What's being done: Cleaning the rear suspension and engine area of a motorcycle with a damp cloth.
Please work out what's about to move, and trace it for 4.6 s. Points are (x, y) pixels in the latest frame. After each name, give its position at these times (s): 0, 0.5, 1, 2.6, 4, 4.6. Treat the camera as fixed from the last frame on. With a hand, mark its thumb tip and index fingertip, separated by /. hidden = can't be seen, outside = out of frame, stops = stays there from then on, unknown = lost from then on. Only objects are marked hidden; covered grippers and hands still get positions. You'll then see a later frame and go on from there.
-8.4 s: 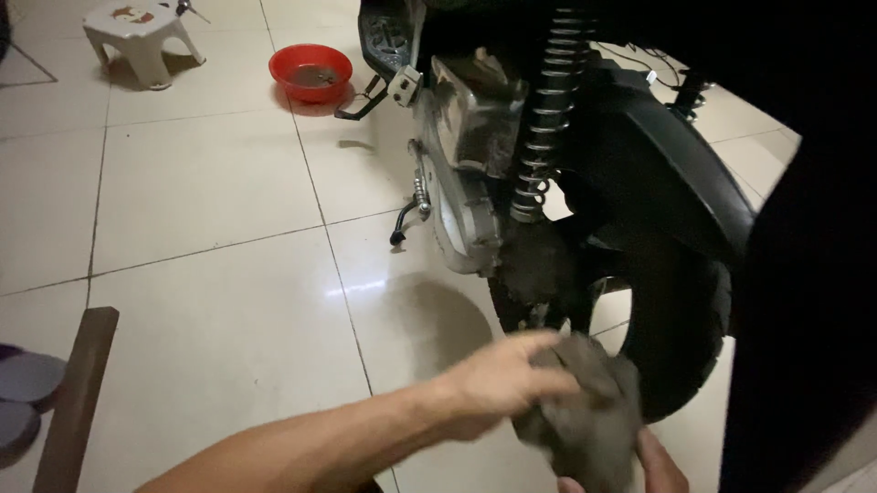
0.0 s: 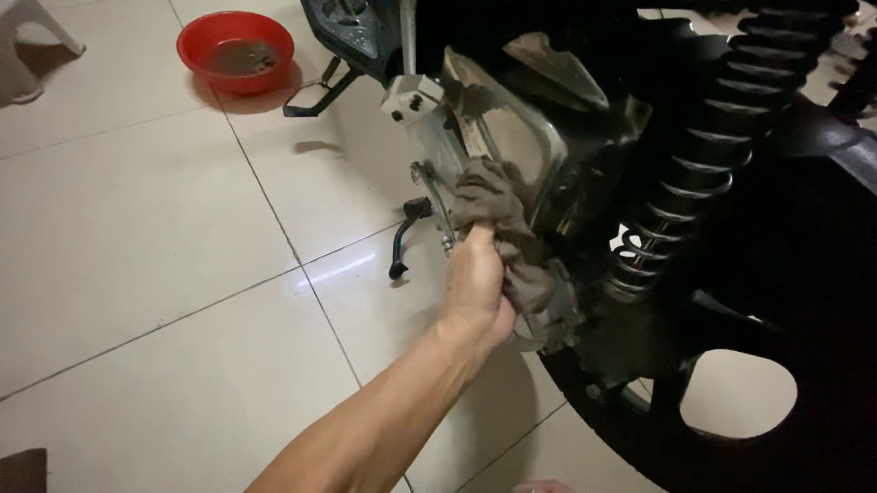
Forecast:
gray-brown cleaning cloth: (504, 236) (465, 154) (509, 251) (575, 212) (388, 89) (393, 69)
silver folding passenger footpeg: (411, 100) (411, 100) (411, 100) (335, 73) (304, 103) (313, 96)
left hand: (502, 217)/(515, 215) (475, 148)/(469, 157) (511, 242)/(523, 244) (406, 76)/(411, 82) (304, 101)/(318, 81) (293, 130)/(304, 116)

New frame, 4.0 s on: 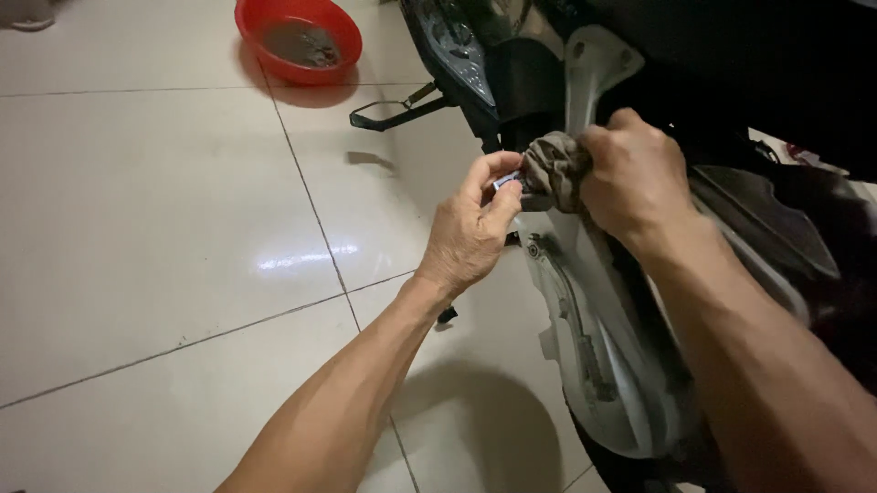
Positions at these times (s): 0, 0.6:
gray-brown cleaning cloth: (555, 168) (650, 194)
left hand: (517, 185)/(520, 160) (513, 220)/(493, 191)
right hand: (600, 161)/(584, 150) (719, 258)/(701, 177)

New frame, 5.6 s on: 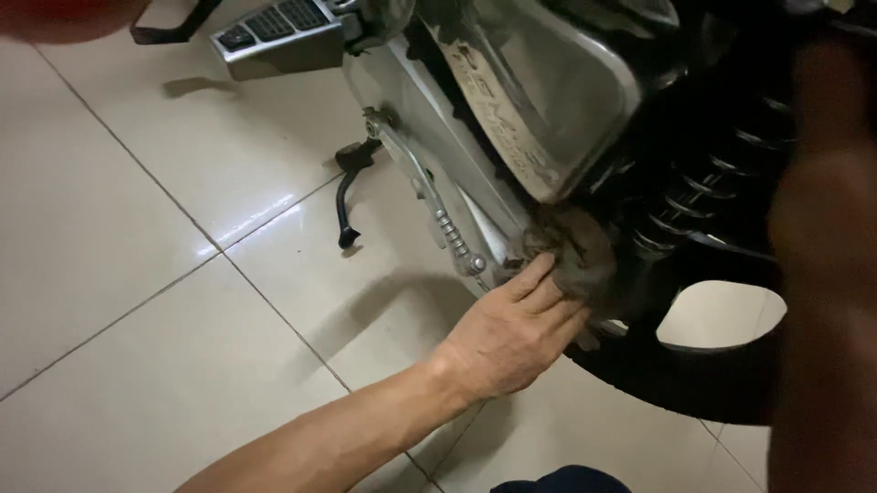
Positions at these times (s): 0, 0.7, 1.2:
gray-brown cleaning cloth: (570, 251) (574, 254) (577, 322)
left hand: (561, 314)/(588, 296) (582, 303)/(594, 298) (567, 369)/(572, 312)
right hand: (819, 86)/(795, 92) (565, 367)/(588, 303) (596, 356)/(618, 314)

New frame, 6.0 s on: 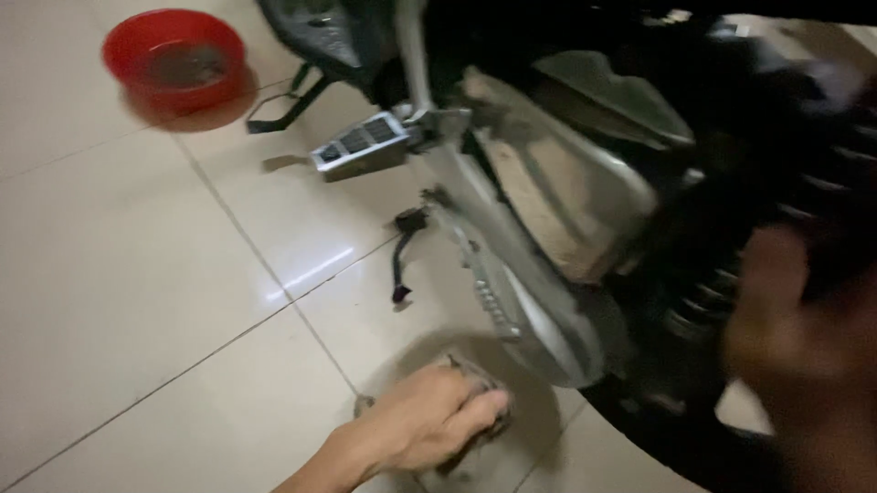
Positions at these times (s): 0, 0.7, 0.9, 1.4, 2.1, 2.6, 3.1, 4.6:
gray-brown cleaning cloth: (470, 404) (654, 469) (685, 431) (688, 361) (667, 367) (665, 365) (668, 370) (638, 345)
left hand: (506, 402)/(466, 423) (686, 453)/(654, 469) (633, 383)/(628, 391) (635, 382)/(610, 359) (646, 429)/(633, 414) (629, 429)/(622, 411) (632, 442)/(620, 425) (624, 372)/(654, 342)
right hand: (770, 229)/(826, 171) (663, 460)/(653, 415) (759, 421)/(749, 396) (680, 394)/(676, 370) (695, 365)/(686, 334) (668, 384)/(667, 342) (680, 395)/(669, 364) (630, 410)/(632, 377)

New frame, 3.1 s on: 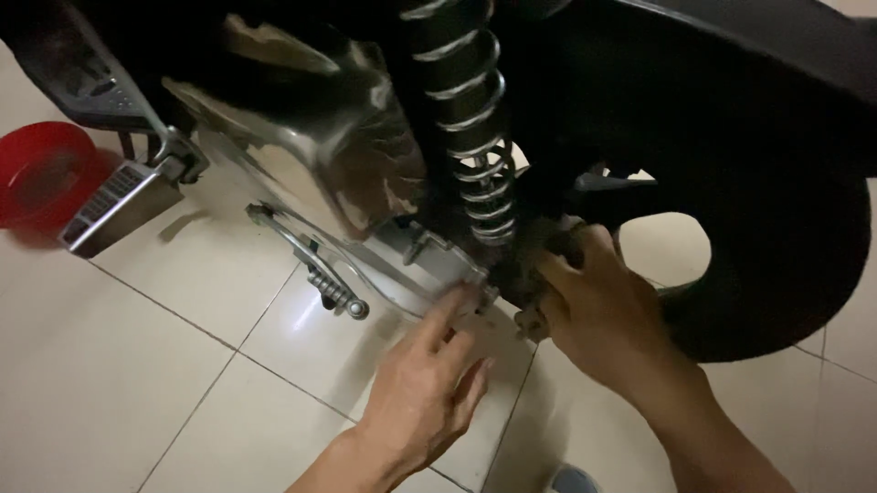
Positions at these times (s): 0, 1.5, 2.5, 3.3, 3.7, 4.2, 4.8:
gray-brown cleaning cloth: (534, 267) (467, 263) (483, 293) (489, 323) (487, 325) (479, 324) (479, 341)
left hand: (487, 357)/(473, 346) (451, 297)/(462, 257) (471, 286)/(464, 284) (465, 318)/(464, 288) (450, 305)/(457, 294) (453, 300)/(437, 284) (464, 350)/(445, 356)
right hand: (550, 287)/(537, 260) (495, 325)/(483, 294) (511, 329)/(495, 297) (519, 352)/(508, 328) (518, 350)/(508, 330) (523, 343)/(508, 326) (506, 370)/(493, 362)

